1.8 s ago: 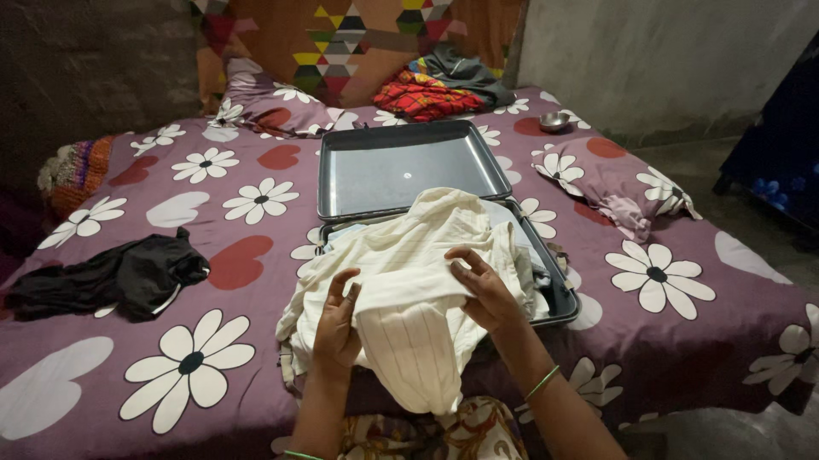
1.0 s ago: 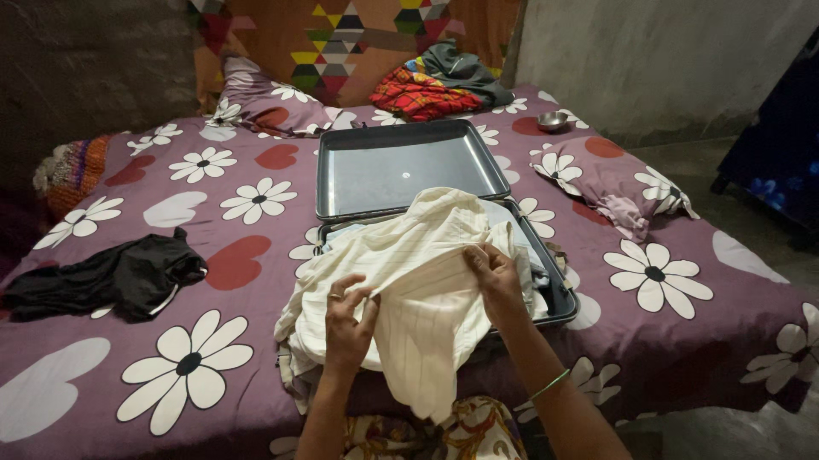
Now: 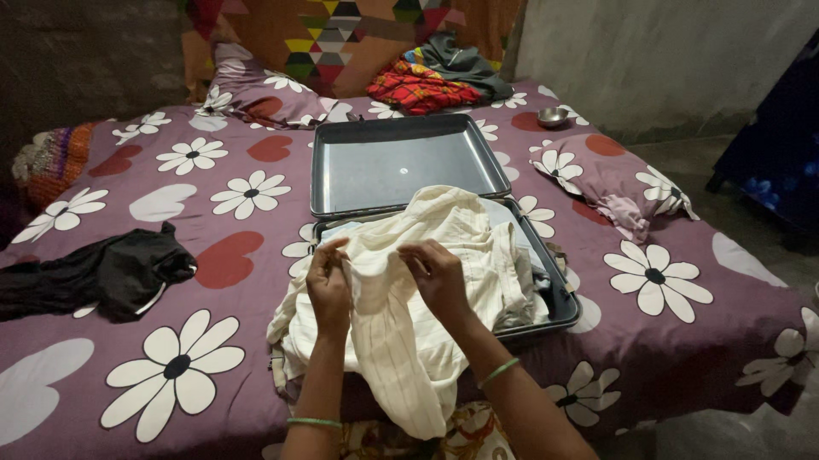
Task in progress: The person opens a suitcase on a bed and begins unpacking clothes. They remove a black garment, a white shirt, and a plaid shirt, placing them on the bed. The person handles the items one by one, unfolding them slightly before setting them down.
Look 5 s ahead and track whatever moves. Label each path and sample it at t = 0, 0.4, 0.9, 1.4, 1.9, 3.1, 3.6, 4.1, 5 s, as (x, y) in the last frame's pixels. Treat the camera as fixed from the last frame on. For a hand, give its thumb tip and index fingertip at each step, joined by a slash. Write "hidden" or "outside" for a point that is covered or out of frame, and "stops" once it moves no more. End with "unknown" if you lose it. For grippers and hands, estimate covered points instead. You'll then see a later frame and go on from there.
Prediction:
cream-white striped shirt: (397, 291) (396, 278) (397, 284) (413, 266) (395, 269) (384, 314) (383, 317) (391, 314) (390, 303)
left hand: (339, 257)/(346, 241) (379, 290)/(374, 277) (391, 299)/(386, 282) (392, 298)/(384, 281) (389, 299)/(384, 281) (422, 324)/(416, 307) (443, 343)/(430, 334) (394, 330)/(396, 311) (409, 325)/(403, 325)
right hand: (402, 259)/(401, 250) (400, 300)/(386, 285) (391, 237)/(381, 233) (357, 234)/(361, 229) (356, 195)/(357, 189) (456, 316)/(451, 302) (484, 292)/(487, 287) (469, 361)/(460, 300) (455, 305)/(470, 304)

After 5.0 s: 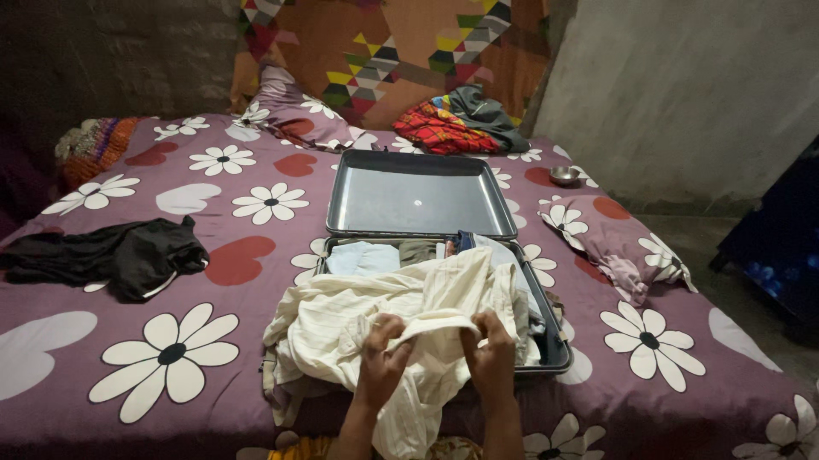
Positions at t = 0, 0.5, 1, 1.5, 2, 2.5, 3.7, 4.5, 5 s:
cream-white striped shirt: (399, 313) (397, 317) (404, 321) (403, 316) (405, 316) (412, 316) (384, 323) (402, 303) (396, 189)
left hand: (413, 336)/(408, 335) (437, 339)/(437, 321) (390, 315)/(391, 318) (444, 353)/(445, 343) (426, 320)/(426, 308) (433, 336)/(436, 316) (476, 299)/(460, 261) (427, 233)/(429, 224) (363, 92)/(364, 88)
right hand: (459, 323)/(472, 325) (453, 337)/(460, 323) (486, 339)/(485, 334) (464, 326)/(463, 322) (482, 353)/(463, 312) (478, 320)/(482, 314) (478, 276)/(474, 270) (469, 277)/(468, 263) (538, 119)/(532, 116)

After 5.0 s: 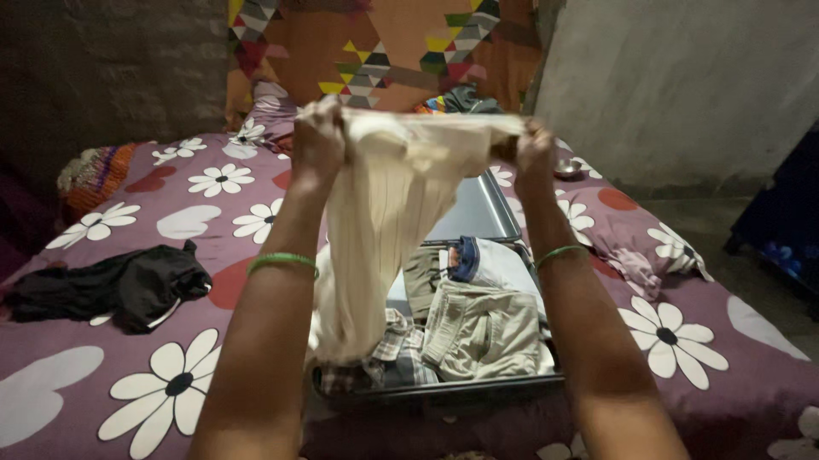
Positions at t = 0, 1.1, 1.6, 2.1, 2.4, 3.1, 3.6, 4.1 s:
cream-white striped shirt: (381, 211) (407, 238) (407, 244) (419, 252) (432, 160) (414, 211) (408, 244) (414, 222)
left hand: (336, 115)/(338, 111) (293, 114)/(299, 113) (295, 162)/(305, 160) (337, 180)/(350, 188) (352, 95)/(363, 78) (361, 149)/(358, 108) (408, 140)/(400, 99) (427, 189)/(377, 137)
right hand: (524, 125)/(517, 123) (530, 184)/(518, 178) (500, 193)/(505, 162) (519, 173)/(504, 173) (558, 82)/(550, 66) (507, 103)/(502, 97) (402, 192)/(403, 126) (424, 85)/(431, 63)

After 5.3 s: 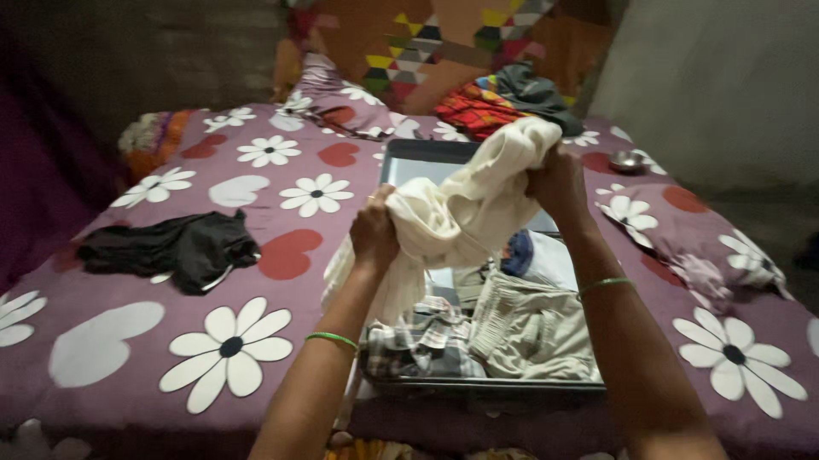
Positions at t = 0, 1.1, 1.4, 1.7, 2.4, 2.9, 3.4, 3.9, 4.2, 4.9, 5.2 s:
cream-white striped shirt: (442, 220) (304, 309) (251, 328) (201, 294) (168, 318) (164, 323) stops
left hand: (394, 210)/(390, 187) (254, 274)/(258, 271) (195, 288)/(203, 280) (123, 257)/(130, 248) (167, 332)/(159, 318) (213, 343)/(192, 327) (217, 350)/(199, 333) (261, 366)/(244, 343) (284, 361)/(273, 339) (370, 326)/(363, 299) (404, 334)/(391, 306)
right hand: (523, 160)/(531, 152) (353, 269)/(352, 253) (311, 282)/(311, 277) (257, 269)/(254, 258) (266, 322)/(248, 297) (260, 338)/(235, 317) (267, 350)/(245, 328) (283, 366)/(270, 349) (299, 372)/(279, 348) (378, 338)/(368, 309) (425, 344)/(418, 308)

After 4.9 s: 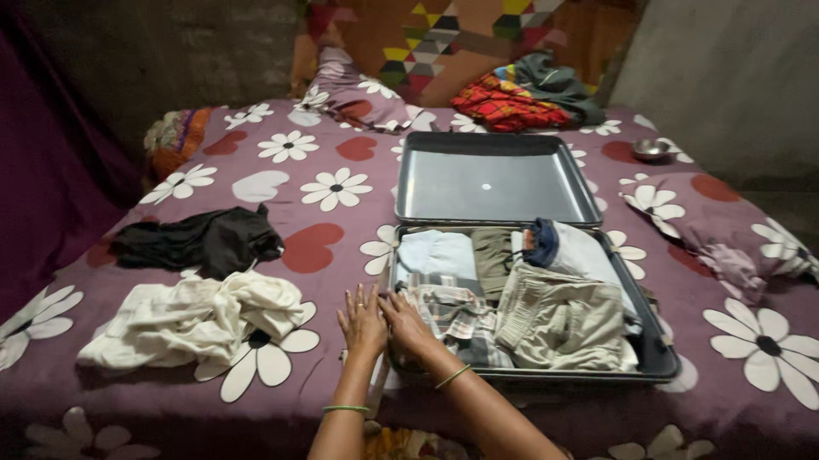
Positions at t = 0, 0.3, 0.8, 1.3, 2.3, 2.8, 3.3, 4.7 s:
grey plaid shirt: (448, 317) (448, 317) (448, 317) (425, 312) (424, 313) (427, 315) (425, 338) (415, 353)
left hand: (382, 314)/(373, 288) (416, 320)/(401, 294) (418, 323)/(405, 301) (418, 326)/(406, 306) (402, 322)/(398, 306) (392, 327)/(386, 314) (395, 363)/(401, 356) (401, 380)/(407, 381)
right hand: (390, 325)/(379, 297) (436, 330)/(428, 295) (446, 318)/(449, 296) (455, 310)/(457, 307) (450, 314)/(459, 304) (469, 322)/(465, 307) (431, 410)/(424, 403) (436, 344)/(431, 335)

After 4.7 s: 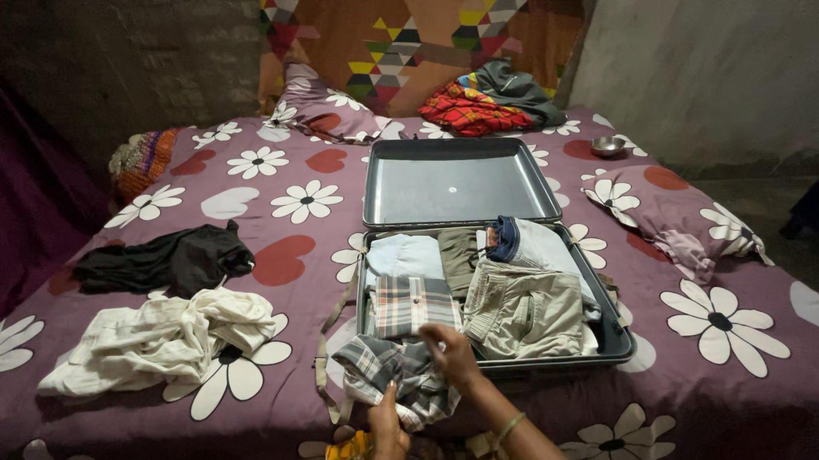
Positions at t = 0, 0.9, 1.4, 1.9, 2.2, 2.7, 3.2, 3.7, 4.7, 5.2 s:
grey plaid shirt: (403, 351) (393, 306) (398, 310) (400, 312) (399, 311) (396, 312) (417, 308) (419, 303) (414, 309) (432, 302)
left hand: (391, 380)/(397, 382) (339, 324)/(335, 322) (315, 328)/(310, 330) (318, 329)/(313, 333) (317, 329)/(313, 330) (314, 334)/(309, 331) (315, 332)/(313, 329) (324, 325)/(320, 318) (301, 341)/(304, 339) (299, 340)/(302, 340)
right hand: (423, 341)/(418, 333) (472, 258)/(469, 246) (530, 272)/(535, 261) (501, 302)/(485, 272) (485, 299)/(475, 271) (523, 244)/(521, 235) (588, 264)/(607, 263) (491, 279)/(488, 260) (513, 262)/(511, 261) (592, 281)/(590, 277)

